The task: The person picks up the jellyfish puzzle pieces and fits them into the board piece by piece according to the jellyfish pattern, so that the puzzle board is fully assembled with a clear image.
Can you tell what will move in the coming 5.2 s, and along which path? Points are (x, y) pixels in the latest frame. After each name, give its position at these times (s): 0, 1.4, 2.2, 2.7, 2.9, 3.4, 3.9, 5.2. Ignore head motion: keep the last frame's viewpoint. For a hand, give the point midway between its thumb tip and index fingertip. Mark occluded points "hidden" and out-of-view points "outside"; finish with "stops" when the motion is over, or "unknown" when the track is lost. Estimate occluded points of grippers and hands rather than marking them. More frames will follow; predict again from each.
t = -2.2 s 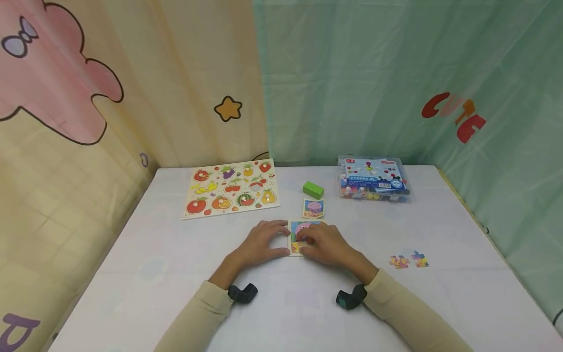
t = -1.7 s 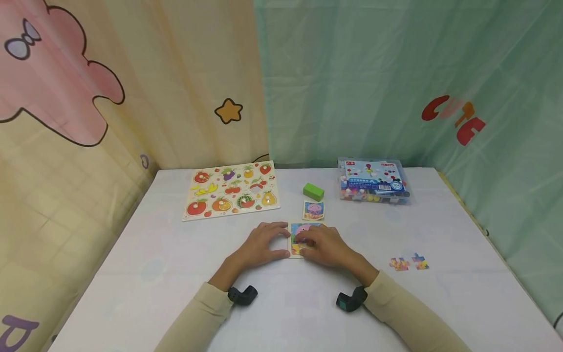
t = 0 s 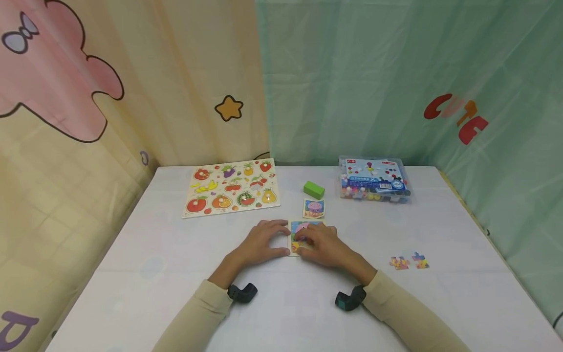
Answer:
pink and orange puzzle piece: (400, 263) (400, 263) (400, 263) (400, 263) (399, 262) (399, 261) (397, 260) (309, 246)
right hand: (295, 248) (294, 248) (322, 241) (399, 265) (400, 265) (401, 265) (401, 262) (311, 248)

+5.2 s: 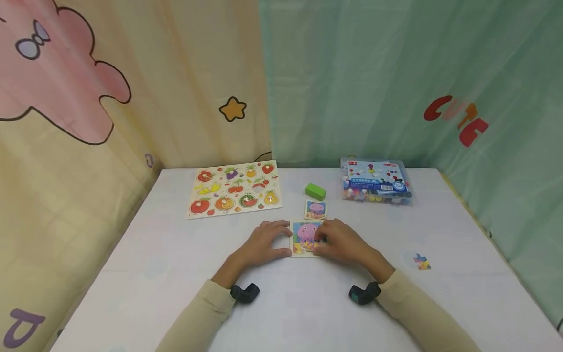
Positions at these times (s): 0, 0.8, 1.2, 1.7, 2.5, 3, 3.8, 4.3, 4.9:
blue and yellow puzzle piece: (422, 262) (422, 262) (422, 262) (422, 262) (422, 262) (422, 262) (416, 257) (359, 246) (322, 248)
right hand: (313, 249) (308, 249) (307, 250) (306, 250) (325, 243) (417, 258) (419, 262) (362, 248) (324, 250)

